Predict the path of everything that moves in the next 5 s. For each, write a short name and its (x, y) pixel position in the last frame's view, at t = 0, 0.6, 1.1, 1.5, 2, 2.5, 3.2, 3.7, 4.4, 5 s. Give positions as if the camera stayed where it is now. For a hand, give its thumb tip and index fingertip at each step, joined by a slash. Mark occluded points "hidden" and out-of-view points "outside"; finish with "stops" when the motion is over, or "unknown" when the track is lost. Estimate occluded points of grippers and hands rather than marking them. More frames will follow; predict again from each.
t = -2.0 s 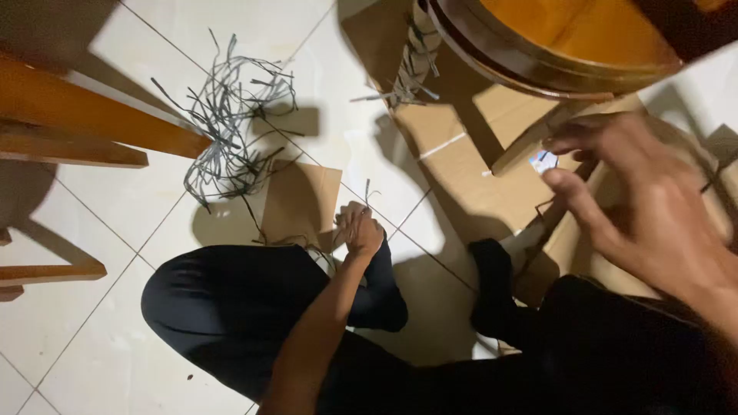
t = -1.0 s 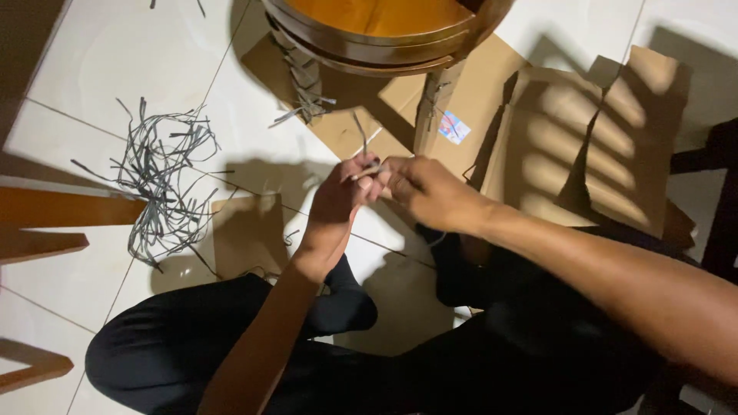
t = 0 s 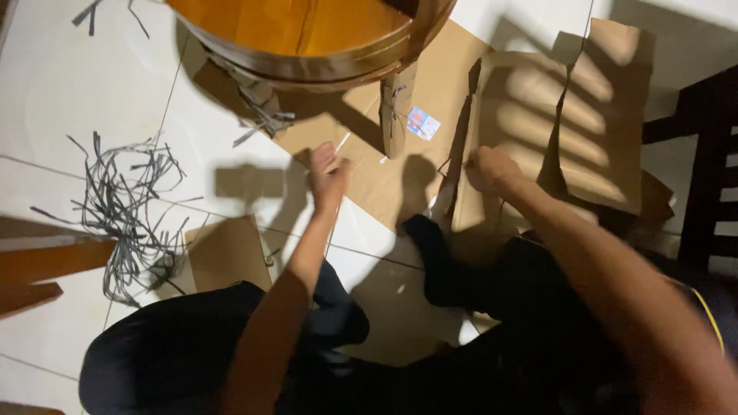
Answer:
gray raffia string: (432, 203) (400, 159) (399, 144) (397, 142) (389, 135) (383, 150) (376, 150) (378, 156) (378, 158) (388, 151)
left hand: (349, 161)/(329, 143) (395, 140)/(378, 131) (386, 145)/(378, 133) (362, 135)/(362, 112) (367, 124)/(369, 131) (371, 143)/(378, 144) (375, 139)/(378, 137) (380, 142)/(385, 142) (380, 143)/(383, 140) (380, 142)/(378, 140)
right hand: (466, 169)/(473, 174) (413, 123)/(411, 122) (390, 138)/(394, 114) (387, 138)/(389, 115) (382, 137)/(394, 113) (394, 145)/(387, 149) (376, 155)/(371, 162) (369, 166)/(363, 171) (390, 151)/(389, 161) (404, 149)/(400, 157)

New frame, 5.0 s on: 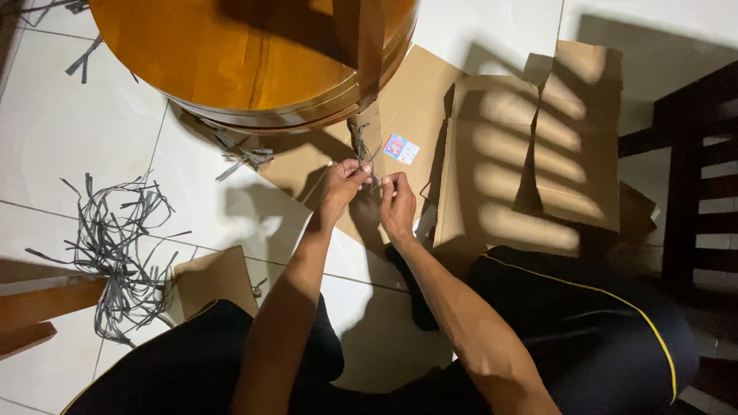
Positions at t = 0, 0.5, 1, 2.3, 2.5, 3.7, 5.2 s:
gray raffia string: (375, 179) (359, 169) (369, 167) (373, 173) (373, 174) (375, 162) (373, 156)
left hand: (368, 169)/(367, 167) (367, 167)/(366, 163) (368, 164)/(367, 162) (372, 173)/(372, 164) (370, 170)/(370, 162) (373, 158)/(372, 165) (350, 169)/(351, 168)
right hand: (388, 178)/(386, 186) (364, 167)/(356, 160) (372, 170)/(371, 171) (382, 175)/(378, 179) (382, 177)/(379, 182) (388, 151)/(382, 159) (399, 151)/(399, 152)

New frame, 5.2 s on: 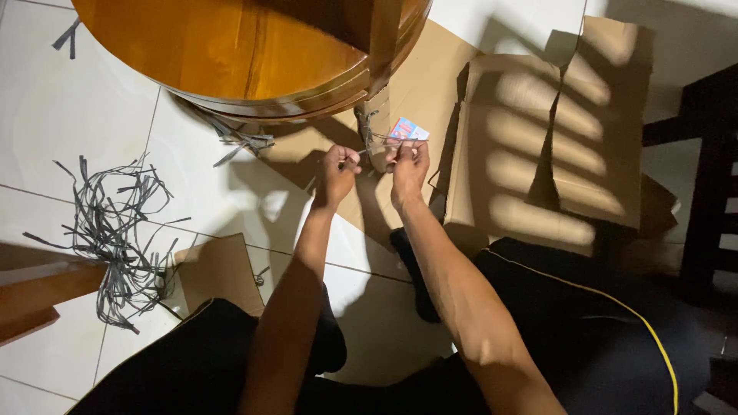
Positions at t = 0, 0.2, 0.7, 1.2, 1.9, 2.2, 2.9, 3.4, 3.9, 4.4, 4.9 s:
left hand: (353, 158)/(355, 157) (355, 153)/(354, 154) (353, 147)/(354, 147) (351, 145)/(353, 133) (372, 153)/(371, 158) (370, 154)/(372, 157) (366, 151)/(369, 153) (366, 150)/(368, 149) (370, 147)/(372, 151) (374, 150)/(375, 153) (370, 154)/(371, 150)
right hand: (407, 141)/(406, 143) (408, 145)/(408, 141) (406, 133)/(406, 130) (402, 124)/(402, 121) (402, 126)/(403, 124) (408, 134)/(407, 131) (380, 148)/(383, 147) (381, 153)/(377, 157) (376, 160)/(375, 163) (384, 152)/(383, 156) (380, 151)/(378, 154)

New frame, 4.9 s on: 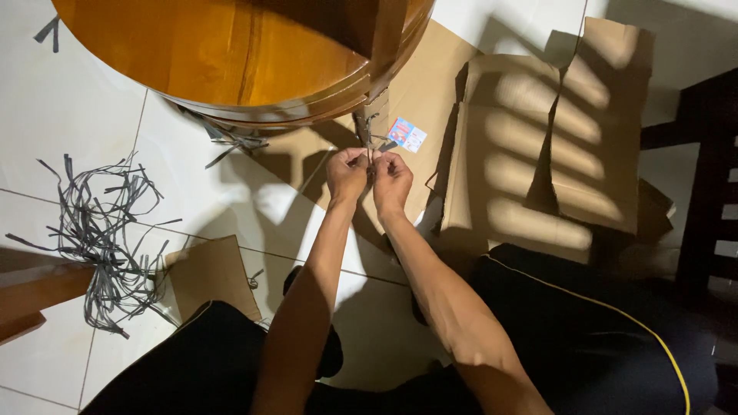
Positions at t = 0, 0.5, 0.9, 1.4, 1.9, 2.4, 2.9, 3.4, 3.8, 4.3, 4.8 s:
gray raffia string: hidden hidden hidden hidden hidden hidden hidden (197, 240) (214, 209) (305, 234) (415, 241)
left hand: (366, 156)/(368, 152) (366, 160)/(366, 154) (367, 160)/(367, 156) (357, 154)/(358, 152) (347, 239)/(339, 226) (305, 269)/(294, 254) (211, 267)/(199, 258) (212, 249)/(198, 241) (240, 216)/(222, 200) (302, 225)/(296, 214) (285, 213)/(275, 211)
right hand: (377, 154)/(375, 157) (379, 152)/(376, 158) (377, 153)/(376, 159) (393, 147)/(388, 154) (360, 241)/(361, 236) (336, 272)/(335, 250) (316, 276)/(307, 251) (321, 279)/(305, 249) (318, 247)/(314, 228) (315, 238)/(312, 236) (418, 228)/(413, 225)

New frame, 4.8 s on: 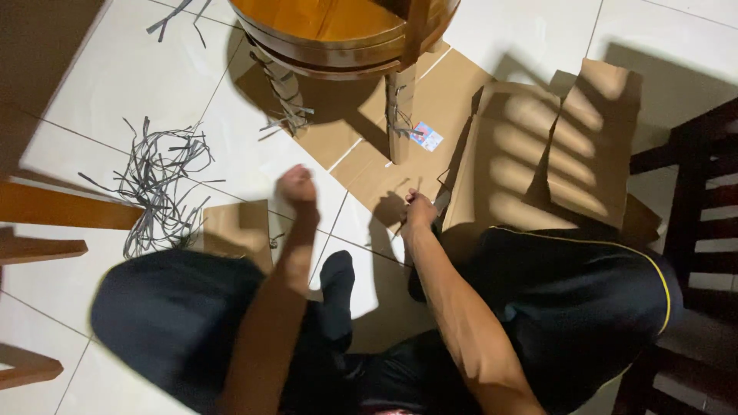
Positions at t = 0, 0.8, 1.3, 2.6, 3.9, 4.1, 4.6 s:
gray raffia string: (411, 203) (398, 163) (418, 180) (390, 176) (391, 166) (393, 167) (397, 170)
left hand: (309, 169)/(302, 166) (399, 158)/(389, 154) (383, 170)/(386, 159) (388, 184)/(388, 183) (395, 169)/(393, 175) (379, 161)/(384, 163) (395, 173)/(391, 176)
right hand: (414, 192)/(411, 189) (401, 157)/(406, 138) (409, 158)/(400, 150) (394, 173)/(392, 173) (398, 168)/(393, 164) (398, 165)/(395, 168) (397, 165)/(399, 161)

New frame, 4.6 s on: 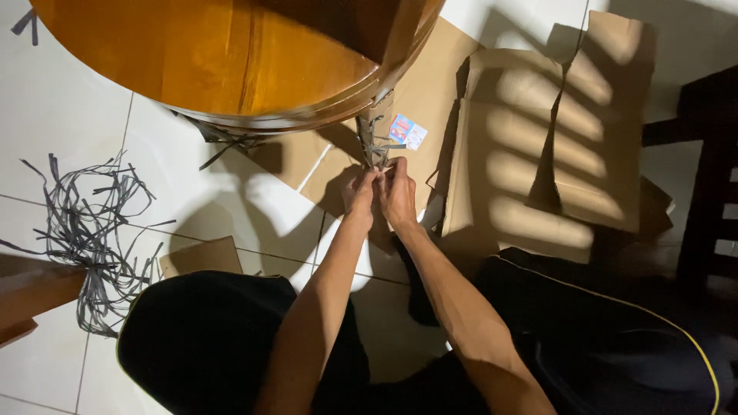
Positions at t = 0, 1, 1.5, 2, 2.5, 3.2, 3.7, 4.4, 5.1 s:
left hand: (379, 168)/(374, 170) (371, 171)/(366, 169) (378, 168)/(370, 169) (372, 168)/(367, 165) (376, 171)/(371, 167) (376, 175)/(373, 180) (352, 173)/(353, 173) (338, 166)/(343, 166) (372, 178)/(367, 177)
right hand: (382, 175)/(384, 168) (380, 177)/(375, 178) (380, 175)/(374, 177) (383, 173)/(381, 176) (382, 177)/(380, 177) (384, 183)/(388, 174) (377, 184)/(373, 184) (391, 172)/(390, 169) (393, 174)/(390, 173)

